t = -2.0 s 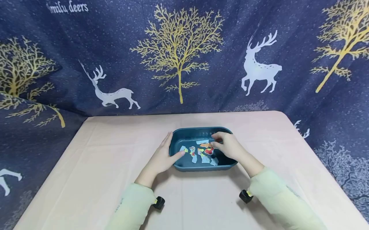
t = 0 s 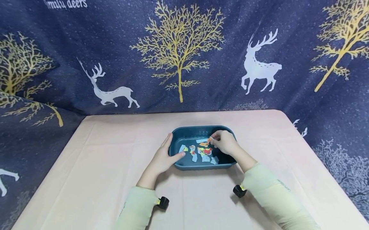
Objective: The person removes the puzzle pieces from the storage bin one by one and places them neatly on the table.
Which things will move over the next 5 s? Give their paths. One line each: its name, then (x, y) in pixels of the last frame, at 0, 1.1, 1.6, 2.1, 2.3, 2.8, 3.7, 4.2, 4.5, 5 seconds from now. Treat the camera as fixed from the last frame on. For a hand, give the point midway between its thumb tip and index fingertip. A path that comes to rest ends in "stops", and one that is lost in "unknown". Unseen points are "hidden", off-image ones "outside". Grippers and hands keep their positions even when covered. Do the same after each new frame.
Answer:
orange and pale patterned puzzle piece: (211, 140) (227, 132) (233, 132) (241, 131) (244, 132) (246, 136) (247, 139) stops
right hand: (210, 140) (229, 131) (237, 129) (246, 128) (248, 130) (252, 133) (253, 136) (259, 135) (261, 132) (254, 128)

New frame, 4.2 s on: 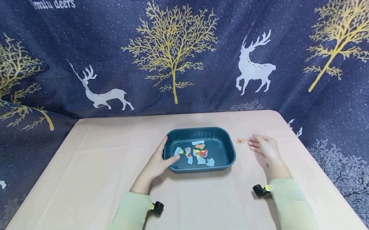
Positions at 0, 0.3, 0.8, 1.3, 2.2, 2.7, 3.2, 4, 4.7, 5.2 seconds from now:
light blue star-like puzzle piece: (210, 162) (210, 162) (210, 162) (210, 162) (210, 162) (210, 162) (209, 162) (209, 156) (213, 149) (218, 145)
right hand: (254, 136) (256, 133) (249, 129) (236, 128) (208, 146) (206, 159) (212, 163) (211, 155) (214, 147) (220, 143)

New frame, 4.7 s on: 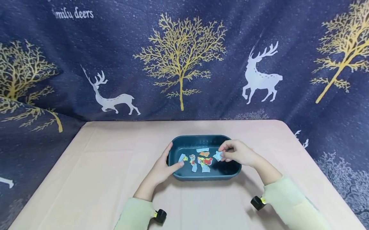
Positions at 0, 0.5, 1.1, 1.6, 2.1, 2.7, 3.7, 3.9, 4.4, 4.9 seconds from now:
light blue star-like puzzle piece: (218, 156) (223, 153) (233, 147) (243, 144) (251, 142) (259, 144) (258, 148) stops
right hand: (220, 154) (226, 150) (237, 147) (246, 144) (255, 142) (262, 142) (263, 146) (263, 146) (266, 146) (266, 143)

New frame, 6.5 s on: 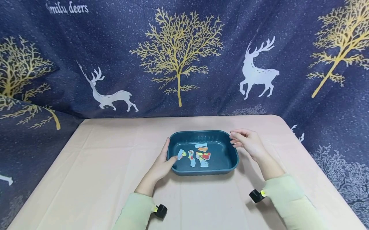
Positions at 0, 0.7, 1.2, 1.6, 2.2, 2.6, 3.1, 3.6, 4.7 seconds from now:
red and yellow puzzle piece: (206, 156) (206, 156) (206, 156) (206, 156) (206, 156) (206, 157) (206, 157) (206, 155) (218, 143)
right hand: (231, 132) (213, 135) (206, 144) (205, 154) (206, 157) (208, 158) (207, 157) (208, 154) (220, 142)

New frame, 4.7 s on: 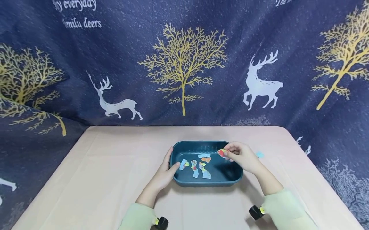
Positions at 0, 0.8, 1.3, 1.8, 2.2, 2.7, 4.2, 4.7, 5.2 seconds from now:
red and yellow puzzle piece: (222, 153) (240, 148) (255, 148) (266, 150) (269, 152) stops
right hand: (224, 152) (244, 146) (259, 147) (270, 148) (273, 149) (275, 150) (274, 146) (259, 142) (243, 143)

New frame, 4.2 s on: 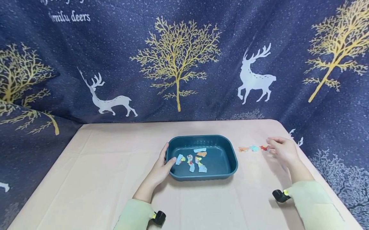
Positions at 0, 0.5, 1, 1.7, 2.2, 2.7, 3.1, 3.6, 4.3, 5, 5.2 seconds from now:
right hand: (268, 140) (253, 136) (237, 137) (222, 140) (212, 142) (205, 143) (203, 148) (203, 152) (203, 156) (204, 153) (205, 150)

